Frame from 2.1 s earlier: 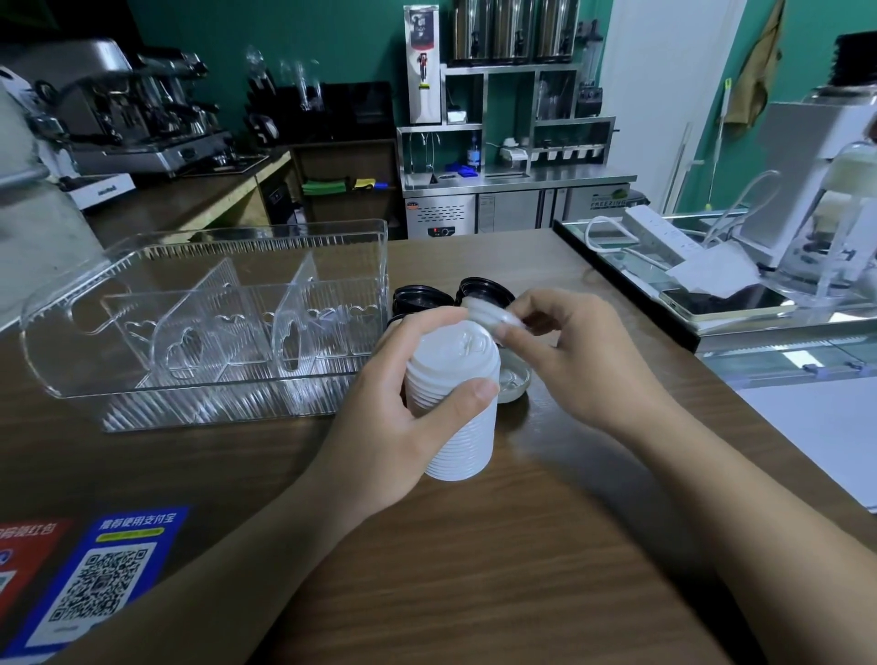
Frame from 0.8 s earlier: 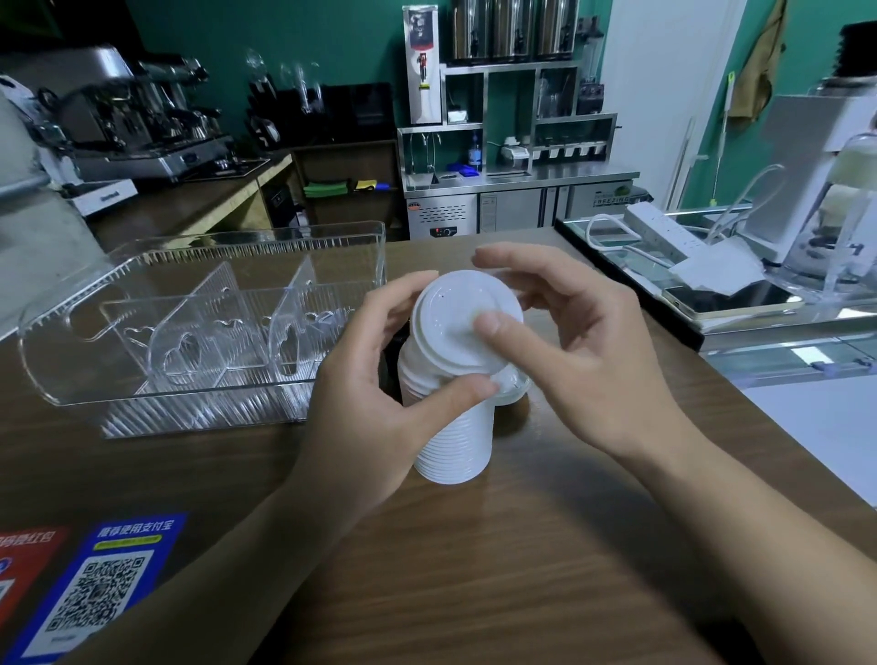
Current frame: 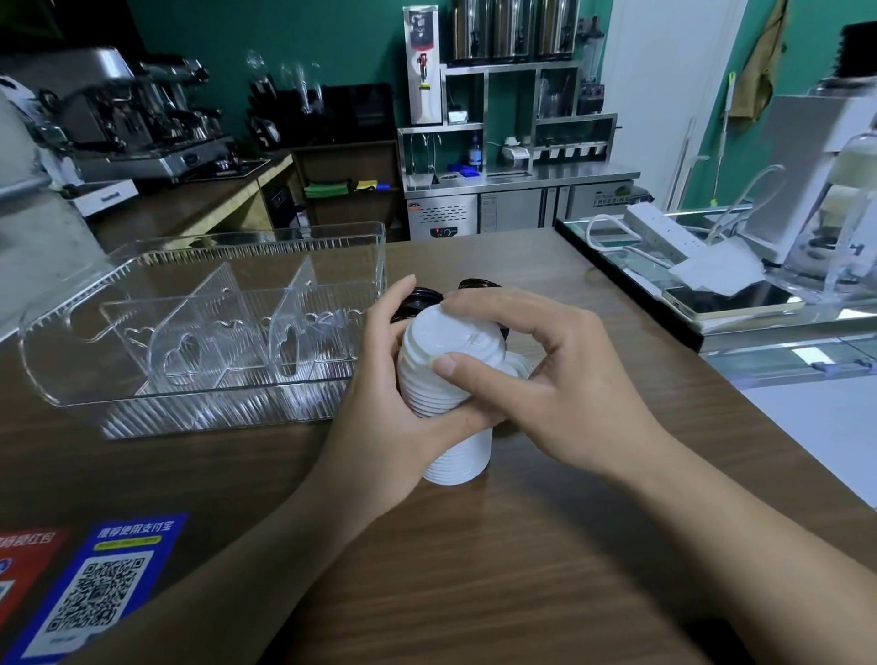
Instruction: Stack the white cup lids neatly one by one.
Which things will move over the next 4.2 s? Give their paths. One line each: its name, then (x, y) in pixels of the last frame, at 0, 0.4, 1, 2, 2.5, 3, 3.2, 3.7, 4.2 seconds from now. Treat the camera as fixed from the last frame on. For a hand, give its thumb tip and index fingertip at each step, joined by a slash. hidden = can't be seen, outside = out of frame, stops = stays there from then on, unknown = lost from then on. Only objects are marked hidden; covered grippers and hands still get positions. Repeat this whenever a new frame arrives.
white cup lid: (455, 343) (446, 353) (432, 343) (432, 343) (432, 343) (432, 343) hidden hidden hidden
white cup lid: (515, 369) (515, 369) (515, 369) (496, 380) (496, 328) (481, 306) (467, 322) (447, 328) (469, 312)
left hand: (501, 411)/(417, 281) (491, 409)/(410, 290) (501, 415)/(435, 286) (485, 398)/(433, 311) (466, 376)/(430, 304) (489, 383)/(429, 271) (489, 379)/(428, 271) (487, 392)/(410, 300) (482, 374)/(410, 283)
right hand: (452, 361)/(456, 314) (444, 366)/(442, 330) (476, 333)/(456, 294) (486, 404)/(504, 401) (509, 309)/(521, 341) (528, 269)/(486, 304) (514, 281)/(475, 321) (432, 399)/(459, 274) (458, 343)/(468, 277)

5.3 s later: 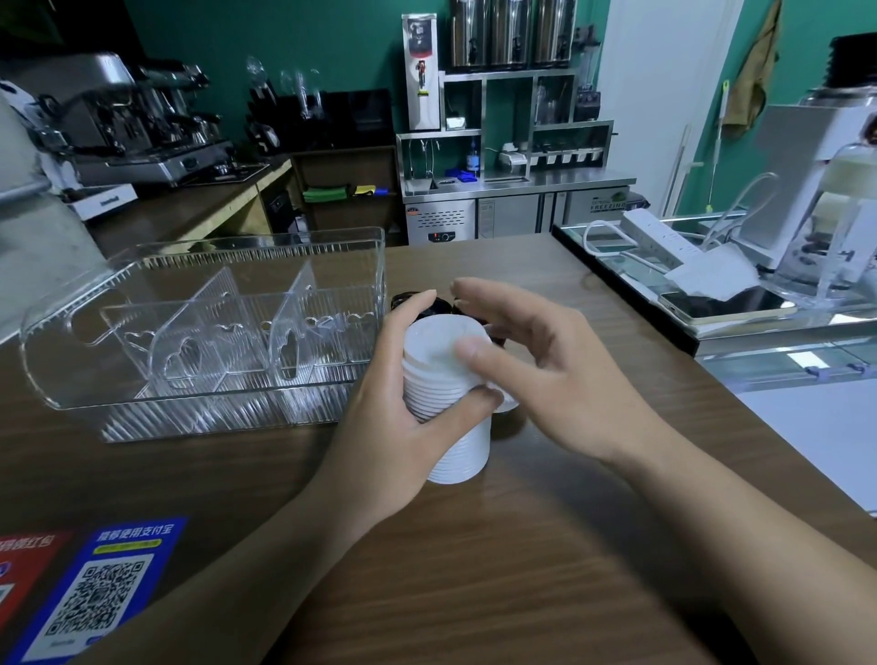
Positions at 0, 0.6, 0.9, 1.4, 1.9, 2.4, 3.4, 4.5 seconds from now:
white cup lid: (504, 396) (500, 388) (499, 385) (518, 276) (470, 302) (449, 312) (453, 345) (443, 352)
stack of white cup lids: (449, 403) (449, 403) (449, 403) (449, 403) (449, 403) (449, 403) (449, 403) (441, 432)
left hand: (494, 399)/(437, 297) (475, 391)/(439, 314) (473, 390)/(439, 315) (476, 390)/(438, 314) (480, 385)/(420, 272) (463, 377)/(410, 287) (497, 406)/(422, 297) (456, 454)/(428, 400)
right hand: (466, 344)/(463, 293) (477, 408)/(484, 402) (480, 405)/(495, 409) (551, 265)/(533, 292) (522, 281)/(478, 305) (487, 316)/(486, 272) (445, 363)/(453, 320) (468, 447)/(451, 436)

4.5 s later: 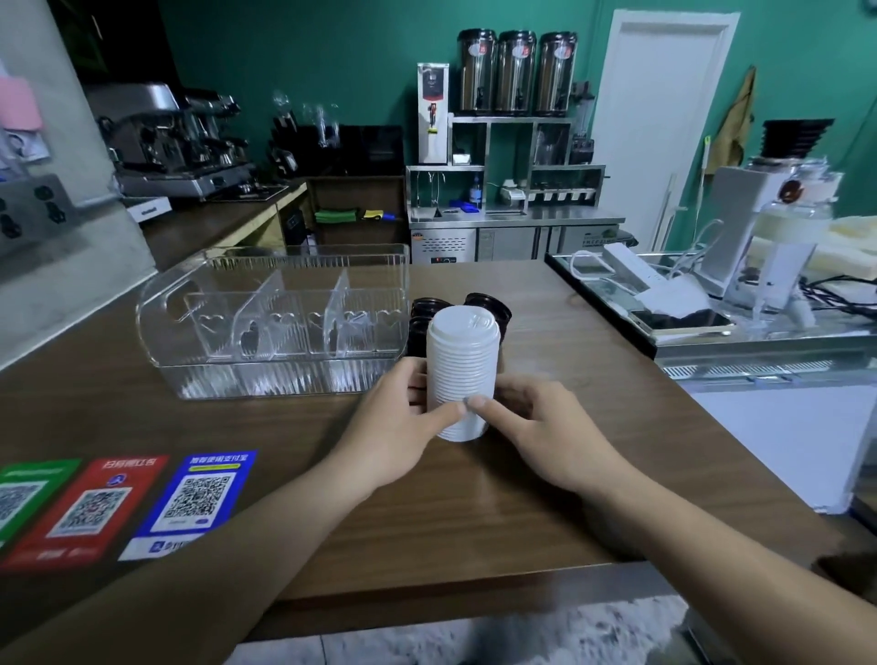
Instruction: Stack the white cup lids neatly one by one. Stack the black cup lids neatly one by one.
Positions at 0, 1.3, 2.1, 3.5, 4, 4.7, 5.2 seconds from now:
white cup lid: (463, 326) (267, 334) stops
stack of white cup lids: (462, 376) (276, 376) stops
black cup lid: hidden (423, 332) (434, 323) (449, 331) (452, 392) stops
left hand: (467, 405)/(447, 368) (334, 430)/(315, 435) (470, 401)/(453, 411) (464, 378)/(447, 329) (475, 427)/(453, 379) stops
right hand: (476, 397)/(464, 392) (358, 434)/(365, 416) (436, 343)/(435, 337) (477, 377)/(466, 366) (473, 390)/(476, 385) (454, 356)/(456, 337) (450, 350)/(449, 349)

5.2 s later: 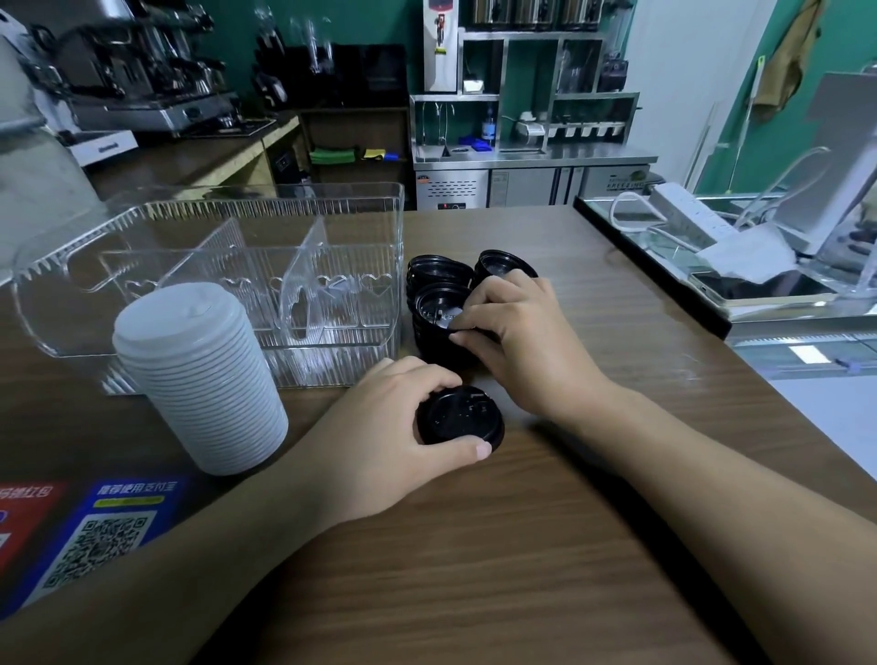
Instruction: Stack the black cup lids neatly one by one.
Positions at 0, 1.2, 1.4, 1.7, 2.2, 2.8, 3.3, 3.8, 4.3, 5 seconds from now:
black cup lid: (445, 307) (464, 296) (466, 282) (461, 308) (471, 347) (477, 401) (470, 421) (470, 419) (488, 420) (488, 420)
left hand: (488, 440)/(469, 378) (484, 397)/(459, 335) (472, 367)/(425, 266) (478, 377)/(435, 266) (473, 408)/(459, 312) (470, 436)/(468, 364) (472, 455)/(466, 375) (472, 445)/(467, 369) (483, 439)/(473, 364) (489, 441)/(479, 361)
right hand: (457, 331)/(456, 329) (486, 310)/(489, 313) (500, 309)/(500, 324) (479, 356)/(465, 346) (524, 353)/(506, 296) (505, 419)/(488, 374) (500, 430)/(488, 398) (491, 376)/(497, 372) (458, 344)/(453, 334) (456, 347)/(466, 340)

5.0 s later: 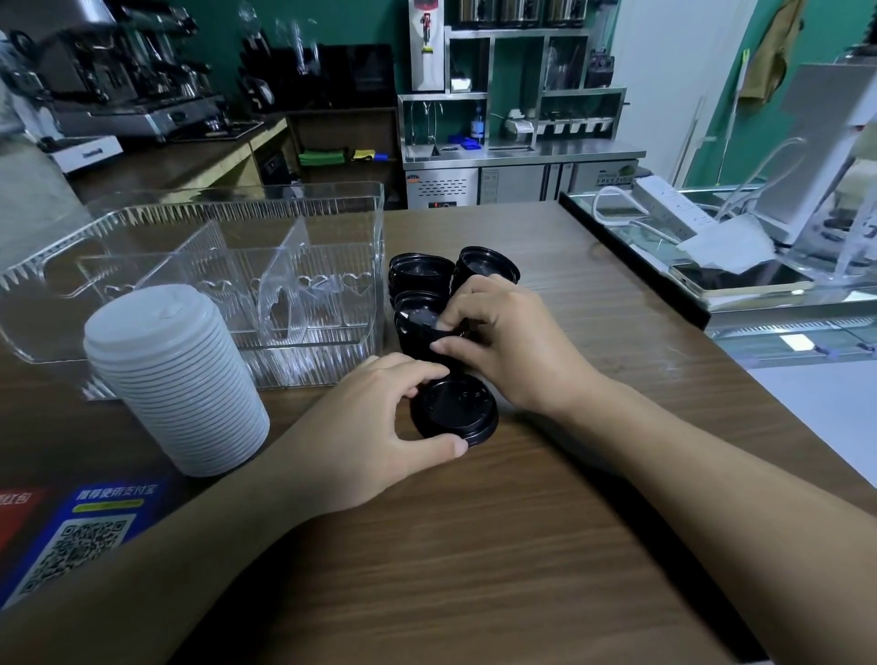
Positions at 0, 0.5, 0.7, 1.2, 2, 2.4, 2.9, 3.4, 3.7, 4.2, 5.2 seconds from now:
black cup lid: (429, 313) (434, 291) (452, 289) (429, 308) (455, 389) (456, 400) (455, 403) (456, 405) (454, 403) (448, 405) (451, 411)
black cup lid: hidden hidden hidden hidden (432, 326) (432, 326) (432, 326) (432, 326) (432, 326) (432, 326) (440, 307)
left hand: (468, 436)/(458, 357) (466, 398)/(445, 349) (438, 364)/(408, 310) (440, 368)/(403, 268) (456, 422)/(448, 360) (460, 424)/(449, 366) (461, 422)/(449, 362) (462, 422)/(452, 369) (460, 422)/(442, 378) (456, 421)/(439, 377) (461, 400)/(427, 338)
right hand: (436, 343)/(446, 336) (456, 303)/(453, 305) (486, 295)/(484, 306) (475, 328)/(462, 330) (488, 402)/(477, 362) (488, 411)/(477, 378) (492, 413)/(481, 386) (491, 420)/(471, 385) (500, 426)/(473, 383) (483, 349)/(480, 337) (462, 329)/(464, 326)

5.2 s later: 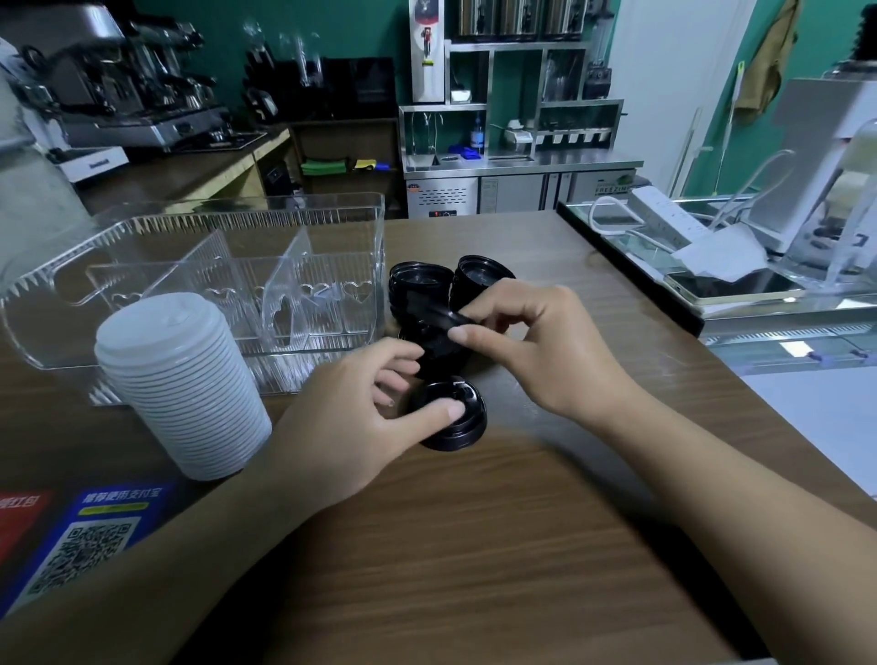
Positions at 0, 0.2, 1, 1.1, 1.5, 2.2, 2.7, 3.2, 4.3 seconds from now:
black cup lid: (438, 314) (442, 305) (439, 350) (439, 359) (446, 381) (449, 402) (450, 403) (451, 413) (451, 413)
black cup lid: hidden hidden hidden hidden (435, 335) (435, 335) (435, 335) (434, 334) (446, 311)
left hand: (459, 405)/(426, 345) (439, 376)/(407, 300) (440, 394)/(422, 316) (443, 402)/(428, 330) (446, 413)/(441, 352) (455, 422)/(445, 369) (456, 423)/(444, 373) (457, 421)/(443, 371) (440, 375)/(412, 313)
right hand: (460, 336)/(462, 333) (474, 321)/(475, 328) (469, 370)/(459, 312) (471, 377)/(459, 325) (476, 394)/(467, 353) (480, 412)/(473, 384) (482, 399)/(478, 384) (454, 364)/(441, 354) (476, 320)/(476, 330)

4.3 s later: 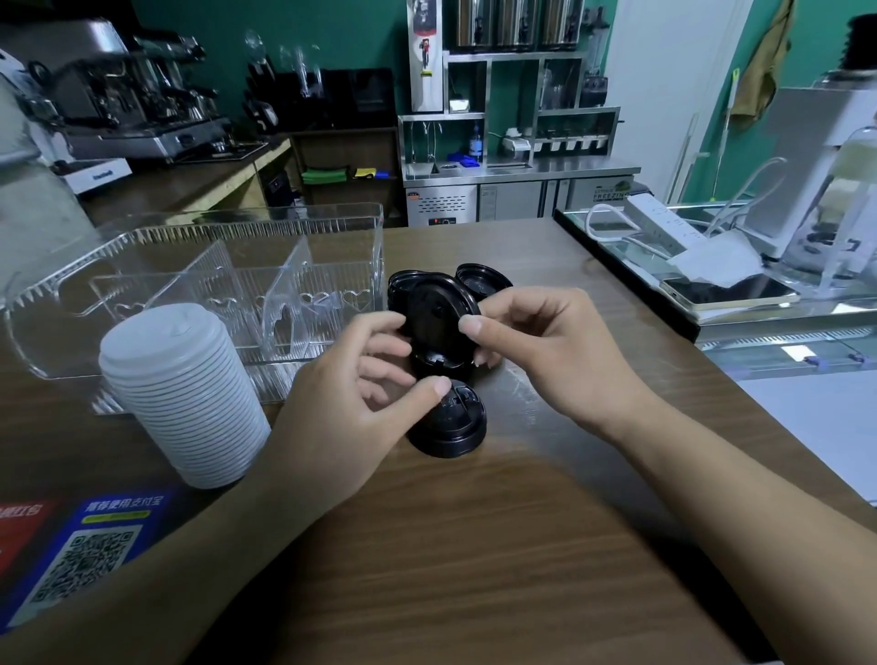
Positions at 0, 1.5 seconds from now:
black cup lid: (443, 319) (446, 395)
left hand: (438, 382)/(409, 322) (449, 420)/(444, 371)
right hand: (472, 328)/(473, 338) (479, 407)/(462, 370)

